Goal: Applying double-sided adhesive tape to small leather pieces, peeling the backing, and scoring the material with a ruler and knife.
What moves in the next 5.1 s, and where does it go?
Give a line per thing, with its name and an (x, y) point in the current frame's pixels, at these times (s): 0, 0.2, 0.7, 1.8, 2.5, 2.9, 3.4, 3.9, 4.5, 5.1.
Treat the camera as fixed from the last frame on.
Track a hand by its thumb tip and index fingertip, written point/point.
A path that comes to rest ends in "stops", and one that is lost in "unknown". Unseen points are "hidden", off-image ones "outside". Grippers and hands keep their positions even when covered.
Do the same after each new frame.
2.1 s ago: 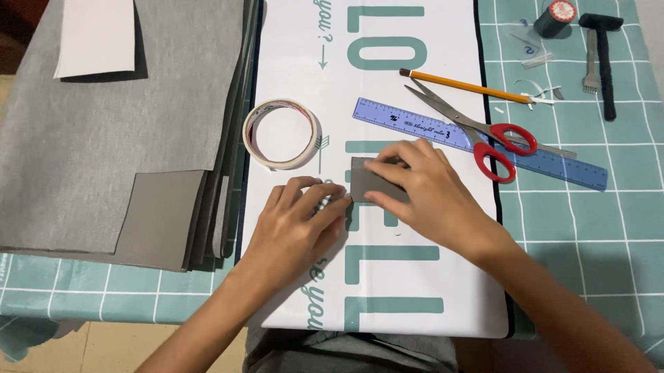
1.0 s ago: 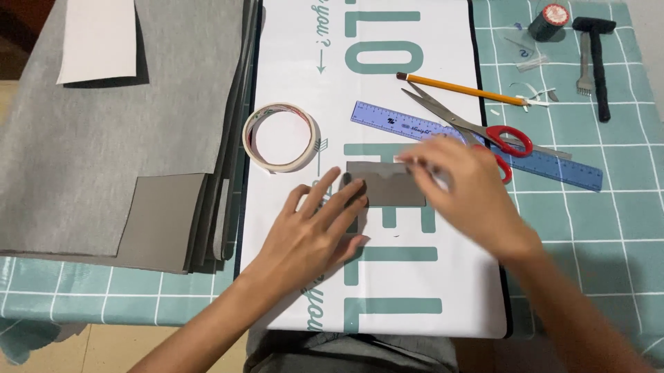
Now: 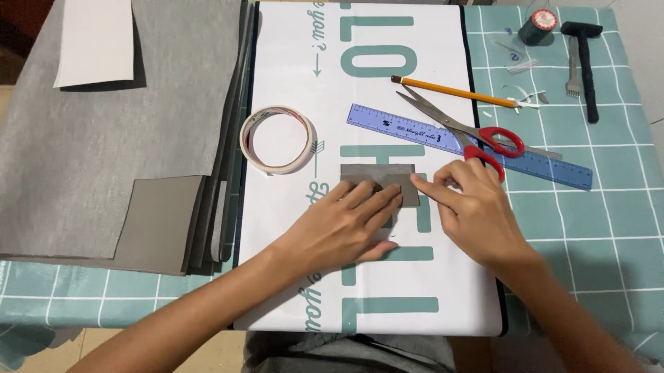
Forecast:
small gray leather card holder: (379, 185) (378, 188) (379, 187) (379, 185) (384, 179) (391, 192) (384, 205) (383, 207) (408, 211) (380, 187)
left hand: (395, 244)/(397, 202) (404, 241)/(400, 205) (400, 236)/(405, 203) (331, 187)/(335, 180) (377, 197)/(394, 189) (400, 198)/(406, 183) (400, 207)/(404, 200) (399, 207)/(402, 203) (393, 192)/(399, 183) (361, 206)/(366, 198)
right hand: (442, 185)/(414, 184) (438, 189)/(416, 191) (449, 199)/(419, 193) (437, 202)/(412, 200) (421, 206)/(417, 189) (421, 193)/(417, 187) (420, 200)/(418, 187) (420, 187)/(403, 194) (438, 175)/(428, 188) (421, 201)/(413, 194)

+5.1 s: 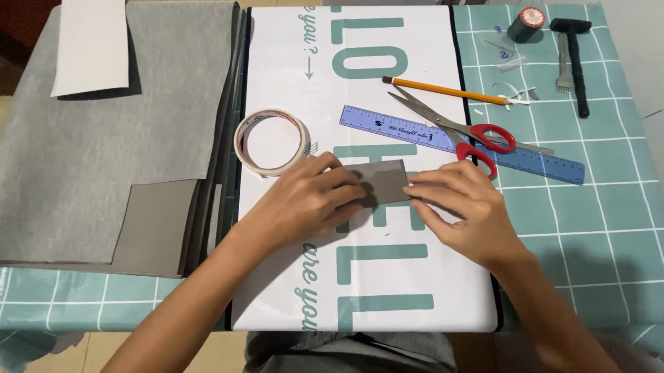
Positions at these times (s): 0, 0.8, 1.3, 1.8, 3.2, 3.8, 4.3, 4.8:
small gray leather card holder: (372, 184) (369, 185) (373, 190) (384, 205) (383, 182) (384, 169) (385, 214) (381, 223)
left hand: (355, 204)/(359, 196) (357, 200)/(364, 193) (372, 197)/(369, 189) (370, 184)/(364, 180) (343, 180)/(347, 171) (310, 157)/(322, 115) (369, 183)/(373, 175) (371, 193)/(367, 187)
right hand: (414, 197)/(405, 191) (387, 200)/(384, 189) (383, 194)/(384, 183) (397, 182)/(395, 183) (421, 176)/(407, 179) (422, 170)/(419, 159) (372, 197)/(371, 171) (373, 189)/(368, 191)

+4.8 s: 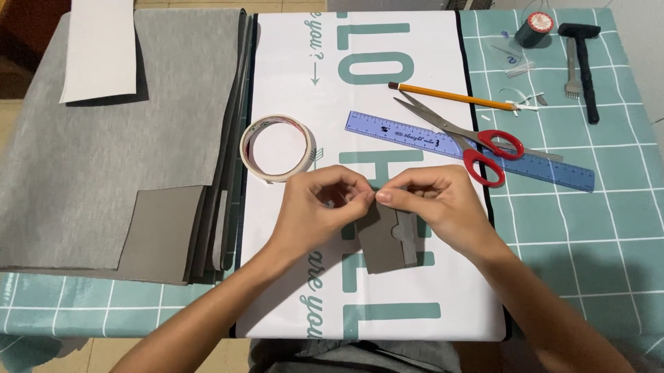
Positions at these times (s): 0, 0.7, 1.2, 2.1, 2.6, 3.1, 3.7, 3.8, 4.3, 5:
small gray leather card holder: (386, 230) (380, 224) (379, 228) (386, 212) (385, 212) (384, 205) (383, 171) (381, 171) (379, 174) (377, 177)
left hand: (376, 200)/(372, 193) (380, 199)/(379, 195) (382, 203)/(379, 197) (357, 222)/(361, 206) (340, 262)/(348, 227) (337, 256)/(350, 223) (321, 200)/(339, 183) (318, 202)/(336, 183) stops
right hand: (378, 195)/(373, 198) (378, 186)/(374, 188) (386, 191)/(377, 191) (427, 192)/(391, 180) (429, 190)/(388, 171) (415, 199)/(391, 160) (369, 202)/(351, 193) (364, 202)/(346, 191) (357, 212)/(357, 207) (382, 184)/(381, 172)

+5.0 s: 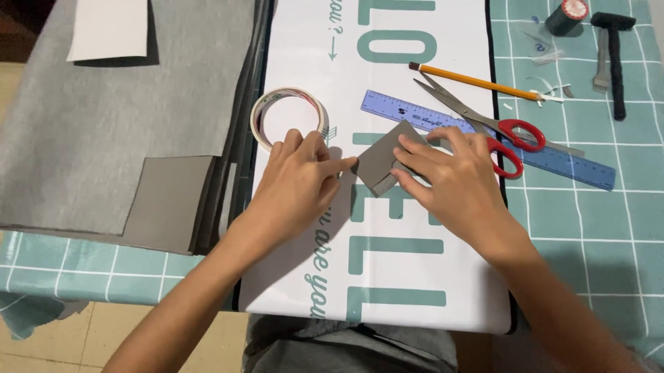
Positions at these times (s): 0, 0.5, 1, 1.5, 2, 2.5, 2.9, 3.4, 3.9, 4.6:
small gray leather card holder: (392, 160) (378, 175) (376, 184) (375, 184) (375, 184) (378, 185) (376, 189) (374, 188) (369, 186) (374, 147)
left hand: (330, 177)/(347, 163) (347, 173)/(366, 159) (355, 160)/(368, 148) (358, 166)/(367, 143) (357, 159)/(372, 140) (352, 164)/(368, 160) (361, 190)/(369, 186) (346, 227)/(340, 231) (368, 165)/(362, 134) (370, 146)/(350, 110)
right hand: (396, 168)/(397, 156) (385, 178)/(382, 169) (417, 161)/(391, 152) (426, 160)/(404, 167) (442, 160)/(406, 169) (414, 150)/(386, 151) (414, 149)/(394, 158) (414, 159)/(391, 159) (405, 155)/(406, 131) (388, 198)/(389, 136)

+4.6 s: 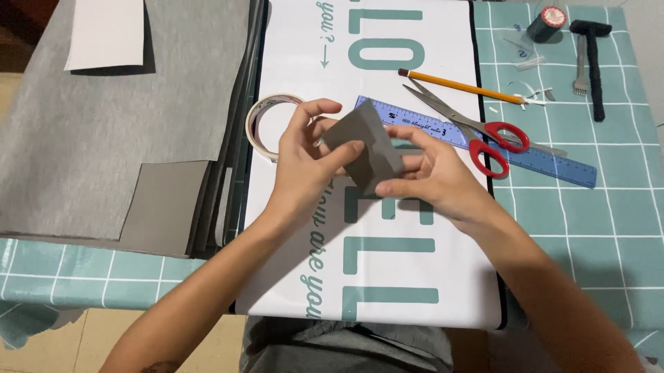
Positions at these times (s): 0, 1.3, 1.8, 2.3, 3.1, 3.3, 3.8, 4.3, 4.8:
small gray leather card holder: (363, 147) (367, 168) (368, 168) (370, 166) (368, 168) (371, 169) (371, 168) (364, 171) (365, 173)
metal pronged stitching chisel: (581, 66) (581, 66) (581, 66) (581, 66) (600, 84) (560, 44) (442, 116) (419, 123) (406, 127)
left hand: (359, 146)/(339, 112) (381, 209)/(383, 187) (346, 214)/(339, 213) (339, 207)/(338, 207) (337, 203)/(330, 207) (363, 174)/(357, 179) (379, 187)/(384, 157) (365, 193)/(378, 170) (368, 193)/(383, 173)
right hand: (378, 196)/(378, 137) (421, 181)/(401, 183) (426, 175)/(406, 182) (574, 59)/(588, 64) (587, 83)/(595, 100) (545, 82)/(560, 60) (424, 128)/(432, 119) (408, 155)/(408, 137) (404, 150)/(399, 143)

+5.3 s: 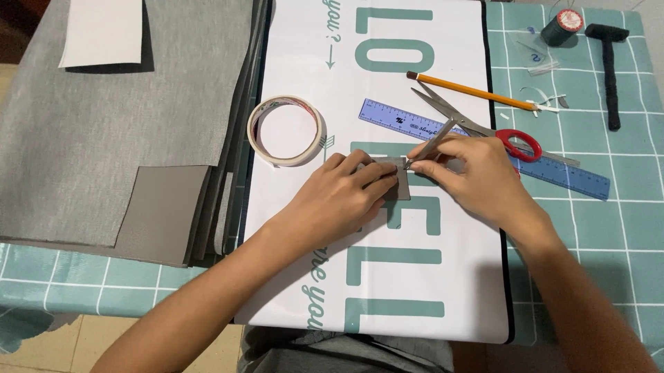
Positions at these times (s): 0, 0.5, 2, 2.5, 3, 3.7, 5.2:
small gray leather card holder: (373, 179) (373, 179) (355, 182) (370, 170) stops
metal pronged stitching chisel: (431, 143) (458, 119) (547, 107) (488, 186) (475, 142) (444, 143) (438, 141)
translucent blue ruler: (481, 149) (481, 149) (458, 163) (440, 224) (392, 221) stops
red-handled scissors: (474, 132) (474, 132) (514, 117) (522, 117) stops
left hand: (376, 198)/(390, 181) (377, 200)/(391, 181) (366, 194)/(361, 176) (383, 164)/(349, 173) (374, 181)/(389, 148) (384, 195)/(397, 172) (379, 191)/(395, 174)
right hand: (413, 163)/(412, 153) (424, 145)/(420, 139) (512, 124)/(510, 121) (467, 211)/(458, 206) (446, 163)/(437, 157) (420, 157)/(417, 151) (416, 160)/(413, 156)

